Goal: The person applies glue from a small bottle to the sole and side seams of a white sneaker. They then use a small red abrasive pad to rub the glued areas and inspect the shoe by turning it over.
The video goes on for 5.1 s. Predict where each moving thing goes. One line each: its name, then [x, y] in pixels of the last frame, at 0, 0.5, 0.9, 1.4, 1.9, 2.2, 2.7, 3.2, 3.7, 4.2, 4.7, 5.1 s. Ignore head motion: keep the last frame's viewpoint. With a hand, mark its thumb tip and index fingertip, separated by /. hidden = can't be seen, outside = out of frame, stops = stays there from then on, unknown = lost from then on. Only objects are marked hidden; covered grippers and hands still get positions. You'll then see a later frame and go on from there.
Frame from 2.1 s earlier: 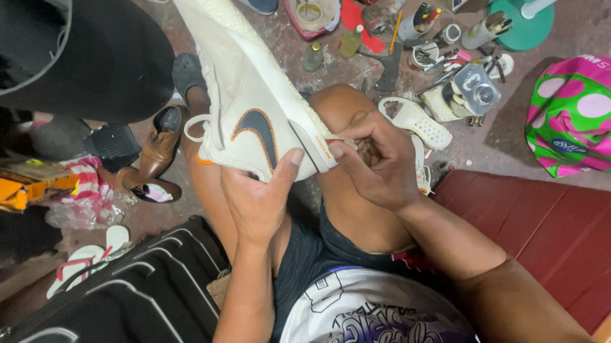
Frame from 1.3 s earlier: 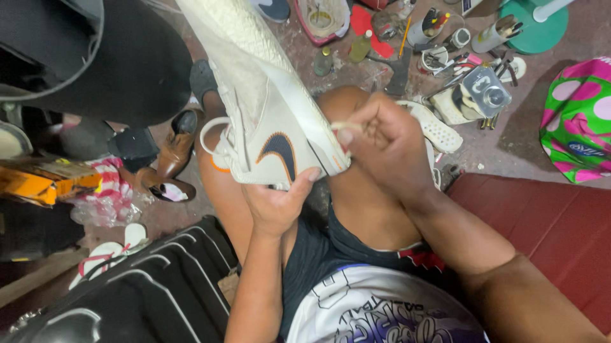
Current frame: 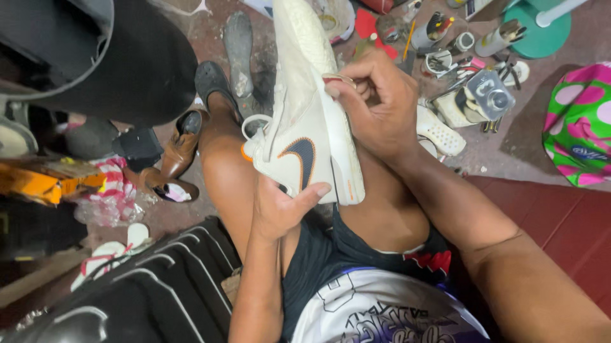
white sneaker with swoosh logos: [305, 110] [305, 122] [300, 122] [299, 122] [307, 119] [285, 111] [279, 110] [280, 115] [288, 117] [285, 118] [287, 119] [287, 124]
small red abrasive pad: [336, 85] [380, 119] [356, 168] [364, 174] [361, 141] [373, 142] [362, 159] [356, 166] [360, 151] [373, 139] [365, 163] [365, 165]
left hand: [325, 188]/[307, 144] [318, 188]/[304, 151] [322, 176]/[306, 148] [320, 169]/[304, 141] [327, 170]/[307, 138] [300, 158]/[270, 116] [298, 150]/[277, 118] [312, 163]/[288, 141] [322, 171]/[299, 147] [318, 171]/[297, 146] stops
right hand: [334, 89]/[343, 86] [379, 102]/[381, 106] [357, 162]/[362, 163] [361, 168]/[372, 169] [361, 144]/[369, 141] [379, 145]/[381, 137] [369, 162]/[371, 150] [355, 169]/[362, 149] [359, 156]/[365, 138] [373, 133]/[380, 123] [362, 172]/[362, 150] [360, 172]/[361, 154]

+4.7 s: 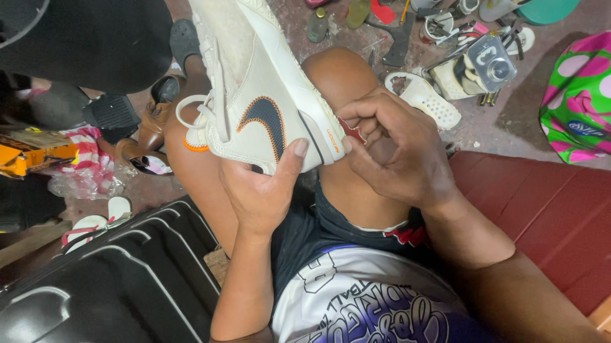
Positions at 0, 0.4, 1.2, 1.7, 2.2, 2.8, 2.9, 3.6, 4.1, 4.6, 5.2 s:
white sneaker with swoosh logos: [256, 84] [257, 89] [266, 95] [265, 89] [256, 84] [254, 78] [250, 76] [251, 74] [253, 77] [263, 84] [275, 110]
small red abrasive pad: [350, 131] [351, 134] [343, 123] [327, 102] [325, 80] [321, 118] [325, 130] [332, 88] [321, 123] [350, 103] [351, 94]
left hand: [301, 141]/[274, 116] [302, 145]/[268, 115] [312, 155]/[279, 121] [303, 153]/[268, 116] [291, 147]/[267, 117] [275, 121]/[243, 77] [271, 119]/[245, 79] [275, 120]/[256, 89] [279, 123]/[255, 91] [283, 160]/[254, 106] [310, 176]/[274, 122]
right hand: [347, 142]/[346, 117] [345, 143]/[345, 122] [343, 123]/[344, 109] [326, 105]/[328, 88] [332, 85]/[332, 66] [322, 118]/[320, 103] [323, 124]/[320, 115] [338, 78]/[337, 68] [322, 113]/[323, 109] [360, 92]/[353, 89] [361, 83]/[352, 82]

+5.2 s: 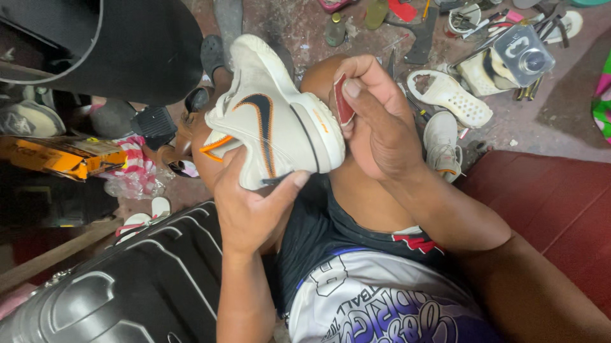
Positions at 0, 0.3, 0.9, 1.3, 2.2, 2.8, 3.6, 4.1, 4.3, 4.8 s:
white sneaker with swoosh logos: [273, 116] [263, 124] [254, 124] [246, 140] [273, 136] [280, 141] [288, 153] [287, 163] [282, 176] [323, 219]
small red abrasive pad: [344, 100] [331, 121] [312, 90] [315, 136] [340, 137] [338, 134] [344, 139] [347, 148] [358, 160] [381, 159]
left hand: [307, 177]/[273, 127] [284, 168]/[266, 135] [276, 169]/[256, 134] [247, 166]/[242, 129] [295, 165]/[280, 143] [287, 160]/[281, 137] [287, 157]/[291, 140] [281, 168]/[286, 149] [280, 199]/[281, 165] [264, 210]/[285, 178]
right hand: [351, 89]/[344, 88] [334, 105]/[331, 97] [313, 74]/[312, 67] [300, 141]/[290, 116] [328, 151]/[325, 130] [327, 148]/[319, 130] [325, 151]/[318, 129] [328, 160]/[320, 137] [328, 172]/[315, 142] [372, 164]/[353, 142]

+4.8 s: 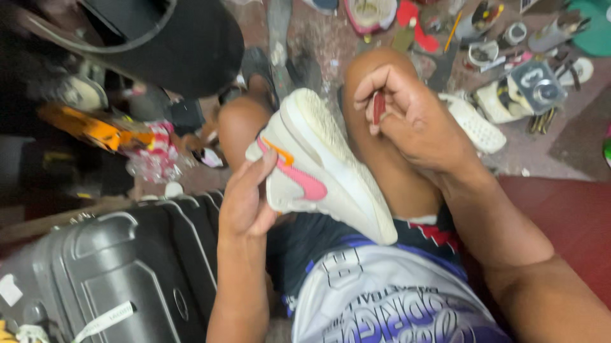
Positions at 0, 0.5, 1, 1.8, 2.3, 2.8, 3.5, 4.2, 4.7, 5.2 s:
white sneaker with swoosh logos: [320, 167] [308, 146] [292, 145] [302, 141] [301, 136] [302, 142] [304, 122] [295, 118] [287, 118] [301, 131]
small red abrasive pad: [378, 107] [334, 124] [328, 116] [331, 104] [319, 93] [315, 77] [317, 87] [341, 161] [373, 132] [312, 137]
left hand: [267, 146]/[289, 127] [284, 142]/[287, 120] [295, 145]/[294, 125] [303, 133]/[302, 115] [300, 131]/[299, 111] [304, 138]/[302, 118] [280, 106]/[286, 85] [272, 101]/[271, 77] [244, 106]/[251, 77] [266, 125]/[275, 89]
right hand: [370, 112]/[355, 89] [342, 137]/[338, 101] [344, 122]/[343, 114] [316, 101]/[321, 94] [314, 97]/[319, 89] [309, 75]/[314, 71] [314, 90]/[316, 80] [332, 153]/[336, 149] [369, 128]/[374, 117] [303, 135]/[309, 128]

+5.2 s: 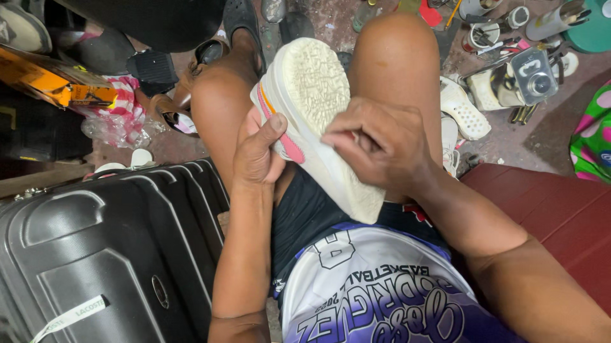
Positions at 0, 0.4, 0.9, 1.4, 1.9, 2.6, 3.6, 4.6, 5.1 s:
white sneaker with swoosh logos: [315, 129] [331, 145] [303, 177] [297, 161] [289, 109] [297, 108] [286, 56] [278, 89] [306, 124]
small red abrasive pad: [334, 139] [335, 107] [364, 74] [354, 69] hidden hidden hidden hidden hidden
left hand: [280, 119]/[289, 78] [300, 125]/[309, 98] [242, 145]/[263, 115] [251, 173]/[253, 114] [306, 147]/[289, 112] [308, 137]/[292, 103] [336, 159]/[346, 128] [271, 133]/[251, 115] [327, 184]/[317, 170]
right hand: [323, 135]/[333, 129] [324, 111]/[332, 102] [368, 58]/[370, 60] [347, 68]/[348, 65] [346, 133]/[338, 75] [341, 146]/[338, 75] [375, 81]/[324, 72] [323, 122]/[300, 95] [360, 142]/[350, 131]

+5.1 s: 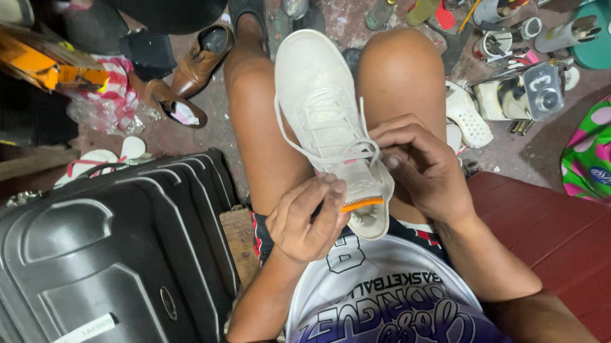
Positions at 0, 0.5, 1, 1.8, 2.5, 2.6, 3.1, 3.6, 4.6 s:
white sneaker with swoosh logos: [329, 133] [326, 130] [324, 125] [322, 127] [331, 140] [330, 144] [337, 156] [339, 161] [338, 144]
left hand: [346, 202]/[340, 189] [327, 190]/[314, 166] [321, 189]/[305, 157] [346, 195]/[310, 158] [351, 201]/[323, 167] [354, 206]/[324, 167] [306, 108]/[300, 79] [313, 133]/[310, 105] [324, 98]/[319, 70]
right hand: [385, 159]/[377, 146] [385, 162]/[389, 142] [510, 128]/[512, 93] [357, 174]/[359, 171] [569, 96]/[588, 46] [570, 101]/[599, 23] [383, 88]/[380, 67] [368, 118]/[375, 89] [350, 74]/[352, 62]

